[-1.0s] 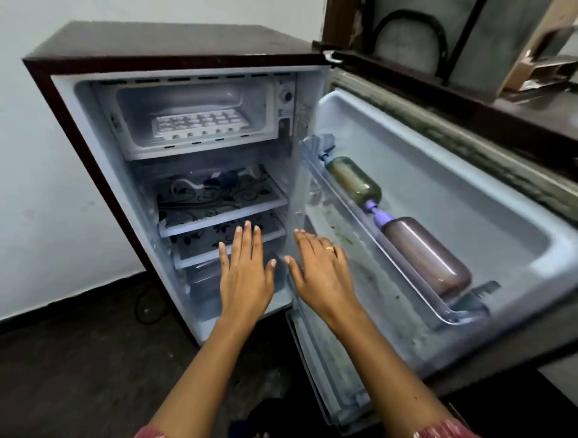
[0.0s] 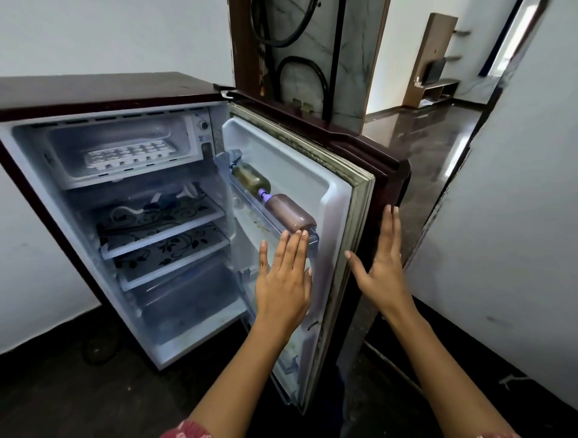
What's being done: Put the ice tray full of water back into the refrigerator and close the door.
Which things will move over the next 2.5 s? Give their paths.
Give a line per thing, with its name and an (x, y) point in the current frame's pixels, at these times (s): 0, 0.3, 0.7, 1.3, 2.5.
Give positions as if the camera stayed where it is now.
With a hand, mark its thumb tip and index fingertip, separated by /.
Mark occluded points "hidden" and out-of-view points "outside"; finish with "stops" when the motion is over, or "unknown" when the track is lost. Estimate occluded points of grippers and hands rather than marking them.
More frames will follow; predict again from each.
maroon refrigerator door: (303, 239) (291, 247) (255, 253) (194, 246) (160, 186)
left hand: (306, 270)/(299, 237) (301, 275)/(269, 238) (258, 286)/(203, 252) (172, 286)/(115, 261) (63, 219)/(11, 193)
right hand: (344, 249)/(388, 202) (327, 270)/(354, 218) (287, 288)/(283, 244) (211, 273)/(199, 226) (64, 214)/(38, 177)

